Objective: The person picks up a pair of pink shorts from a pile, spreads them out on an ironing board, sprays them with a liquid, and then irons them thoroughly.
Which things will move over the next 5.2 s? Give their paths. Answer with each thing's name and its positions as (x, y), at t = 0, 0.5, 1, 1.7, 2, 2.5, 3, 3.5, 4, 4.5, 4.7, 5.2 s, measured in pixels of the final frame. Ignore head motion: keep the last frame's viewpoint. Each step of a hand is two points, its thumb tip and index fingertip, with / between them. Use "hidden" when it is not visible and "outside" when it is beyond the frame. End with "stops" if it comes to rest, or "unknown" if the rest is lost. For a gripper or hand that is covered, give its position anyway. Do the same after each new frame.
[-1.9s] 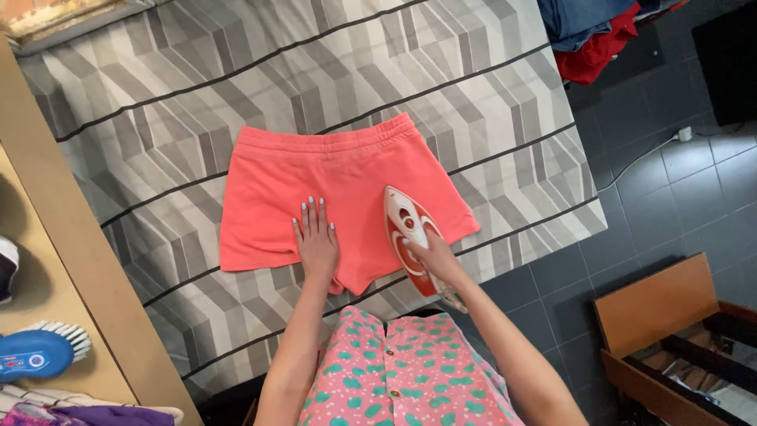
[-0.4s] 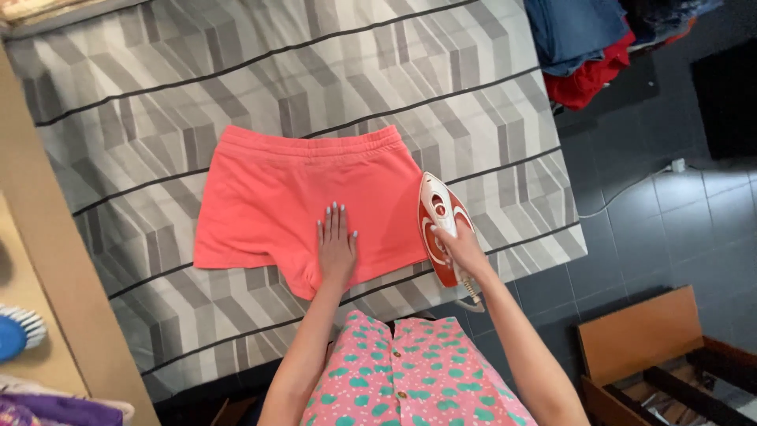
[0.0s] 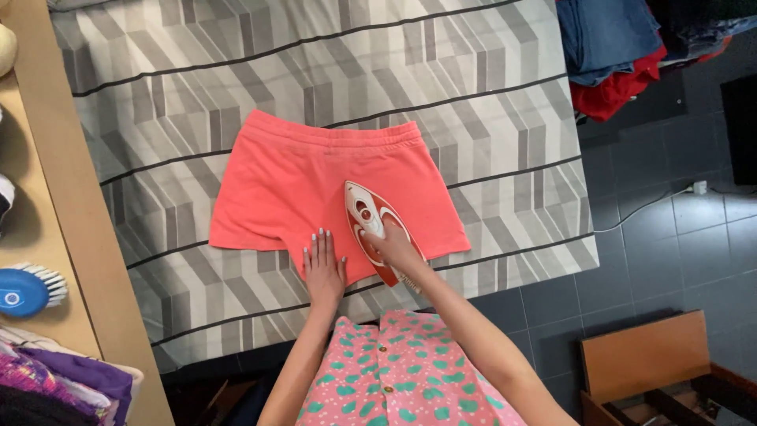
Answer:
white and red clothes iron: (378, 231) (428, 224) (396, 231) (398, 246) (447, 247) (391, 220) (436, 213) (462, 208) (445, 224) (520, 218) (538, 168) (538, 170)
left hand: (345, 256)/(329, 233) (341, 261)/(328, 238) (335, 271)/(320, 250) (342, 281)/(321, 253) (345, 280)/(323, 252) (347, 239)/(320, 222) (359, 226)/(339, 206) (379, 215)/(362, 189) (382, 216)/(363, 189) (383, 220)/(364, 193) (393, 237)/(375, 210) (336, 270)/(331, 256)
right hand: (365, 234)/(378, 229) (407, 228)/(421, 220) (381, 237)/(390, 222) (399, 267)/(398, 246) (436, 268)/(439, 248) (377, 219)/(392, 220) (419, 204)/(431, 218) (443, 204)/(451, 215) (431, 219)/(440, 228) (498, 215)/(508, 226) (520, 185)/(534, 183) (505, 196)/(533, 183)

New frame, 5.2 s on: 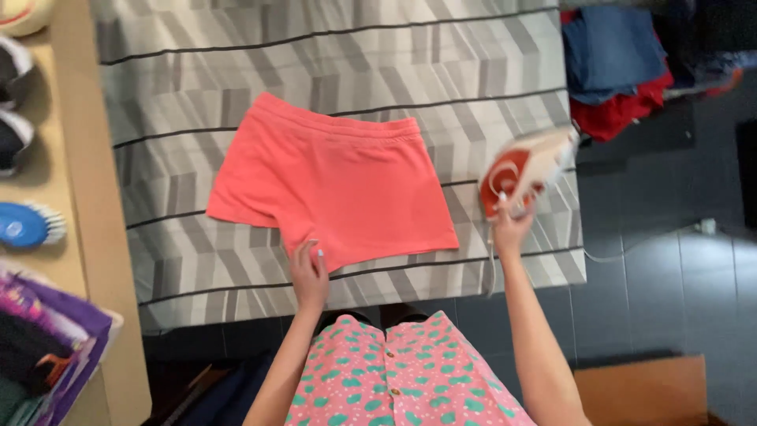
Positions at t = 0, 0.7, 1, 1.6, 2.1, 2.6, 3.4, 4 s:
white and red clothes iron: (526, 173) (506, 217) (506, 217) (506, 217) (506, 217) (506, 217) (506, 217) (508, 211)
pink shorts: (332, 187) (335, 187) (334, 187) (336, 185) (332, 188) (320, 198) (332, 198) (331, 193)
left hand: (323, 252)/(320, 238) (250, 205)/(255, 211) (251, 191)/(244, 202) (246, 223)/(239, 222) (241, 221)/(237, 220) (204, 214)/(205, 219) (226, 234)/(210, 224) (335, 247)/(337, 223)
right hand: (493, 198)/(522, 188) (452, 263)/(471, 264) (416, 238)/(427, 242) (379, 255)/(373, 265) (306, 234)/(329, 241) (306, 255)/(327, 250) (339, 280)/(346, 280) (480, 226)/(515, 231)

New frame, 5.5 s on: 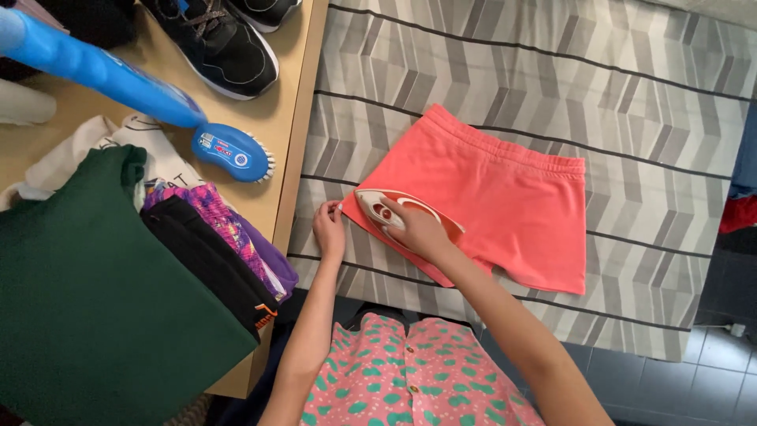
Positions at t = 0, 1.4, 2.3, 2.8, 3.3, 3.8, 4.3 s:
white and red clothes iron: (405, 221) (433, 197) (471, 196) (461, 210) (463, 208) (510, 210) (441, 168)
left hand: (338, 206)/(338, 204) (391, 223)/(360, 190) (424, 159)/(434, 135) (411, 171)/(414, 148) (404, 180)/(402, 155) (398, 210)/(397, 187) (459, 279)/(472, 257)
right hand: (390, 232)/(384, 201) (420, 194)/(422, 163) (457, 193)/(483, 171) (447, 208)/(467, 189) (452, 206)/(472, 188) (489, 211)/(520, 182) (424, 161)/(424, 130)

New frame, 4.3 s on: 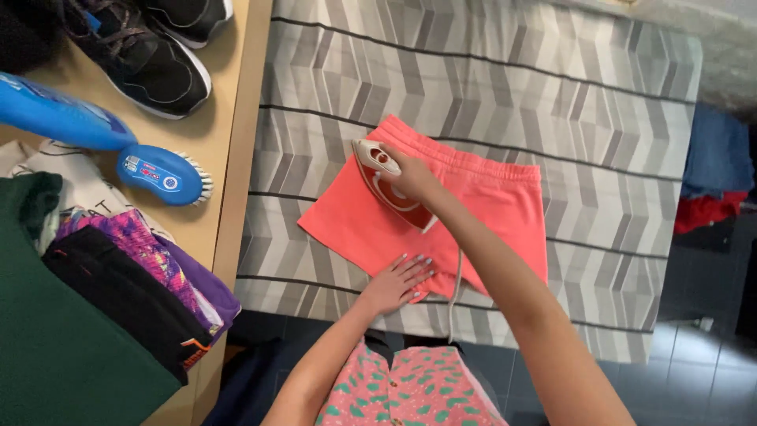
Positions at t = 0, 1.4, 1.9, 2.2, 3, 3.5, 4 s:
white and red clothes iron: (393, 183) (329, 208) (358, 232) (346, 212) (428, 193) (579, 261) (688, 193)
left hand: (421, 294)/(433, 271) (419, 303)/(423, 300) (406, 309)/(422, 288) (399, 305)/(414, 292) (347, 236)/(330, 207) (425, 224)/(421, 192) (438, 238)/(430, 203)
right hand: (377, 176)/(377, 145) (312, 223)/(309, 197) (334, 247)/(325, 216) (335, 216)/(335, 184) (414, 182)/(423, 153) (584, 265)/(601, 234) (674, 207)/(710, 199)

